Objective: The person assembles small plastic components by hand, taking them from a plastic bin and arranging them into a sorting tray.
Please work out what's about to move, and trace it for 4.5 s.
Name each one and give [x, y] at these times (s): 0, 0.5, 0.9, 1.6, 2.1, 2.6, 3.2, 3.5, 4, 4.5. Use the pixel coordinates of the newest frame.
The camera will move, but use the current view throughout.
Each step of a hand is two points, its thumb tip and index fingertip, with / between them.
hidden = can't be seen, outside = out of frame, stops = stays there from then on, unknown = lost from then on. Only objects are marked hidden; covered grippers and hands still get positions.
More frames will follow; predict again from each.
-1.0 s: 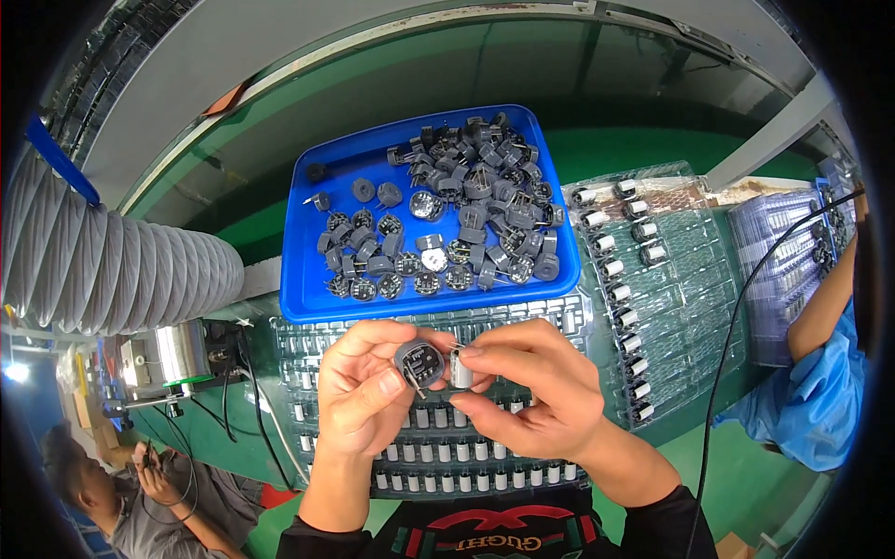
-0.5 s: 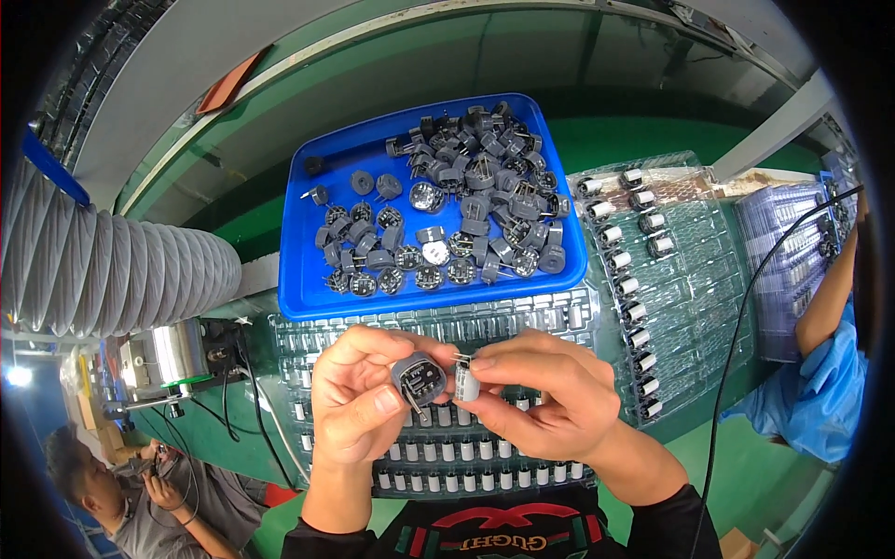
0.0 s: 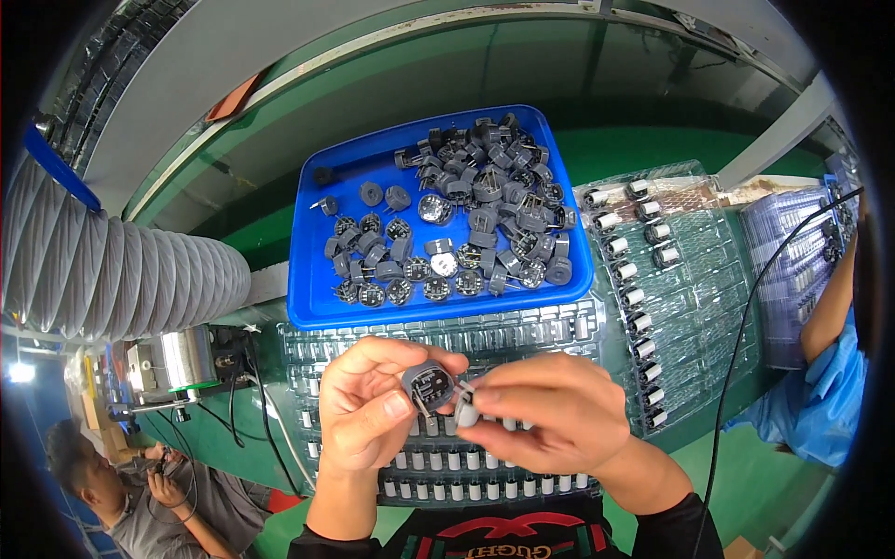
gray round plastic base with metal pins: [428, 386] [435, 395] [441, 402] [442, 401] [426, 370] [645, 301] [671, 277] stops
small white cylindrical component: [467, 409] [456, 421] [455, 421] [452, 423] [441, 379] [647, 293] hidden hidden hidden [678, 281]
small white cylindrical component: hidden hidden hidden hidden hidden [582, 369] [582, 369] [582, 369] [582, 369] [544, 371]
right hand: [463, 425]/[475, 391] [463, 429]/[465, 403] [461, 430]/[466, 402] [468, 424]/[467, 400] [455, 392]/[451, 360] [663, 295]/[664, 288] [684, 276]/[683, 272] [680, 272]/[682, 272] [685, 288]/[679, 255] [550, 378]/[560, 372]

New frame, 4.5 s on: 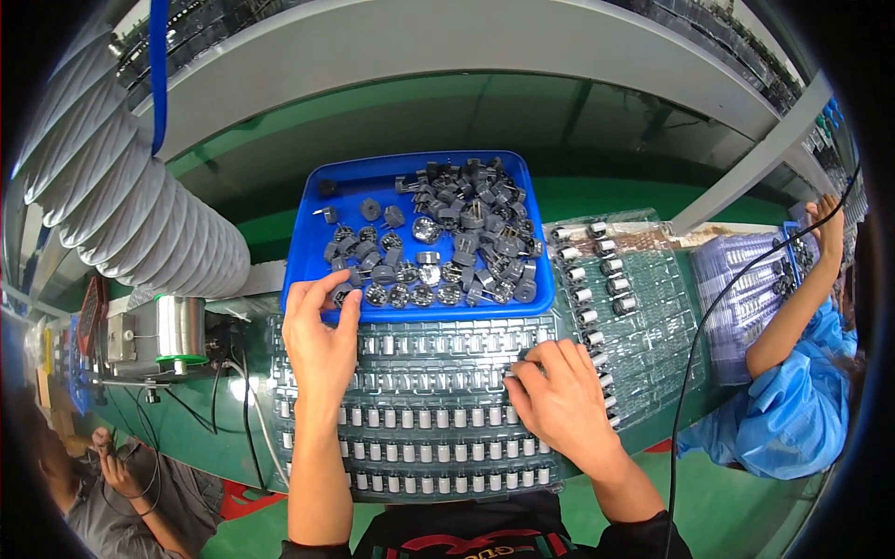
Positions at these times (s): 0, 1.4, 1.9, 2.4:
gray round plastic base with metal pins: [341, 295] [425, 339] [450, 353] [459, 362]
small white cylindrical component: [510, 375] [454, 391] [458, 392] [453, 400]
left hand: [355, 299]/[343, 277] [368, 357]/[395, 319] [389, 378]/[402, 341] [412, 403]/[423, 364]
right hand: [514, 382]/[524, 377] [447, 408]/[456, 368] [454, 407]/[467, 375] [446, 415]/[464, 386]

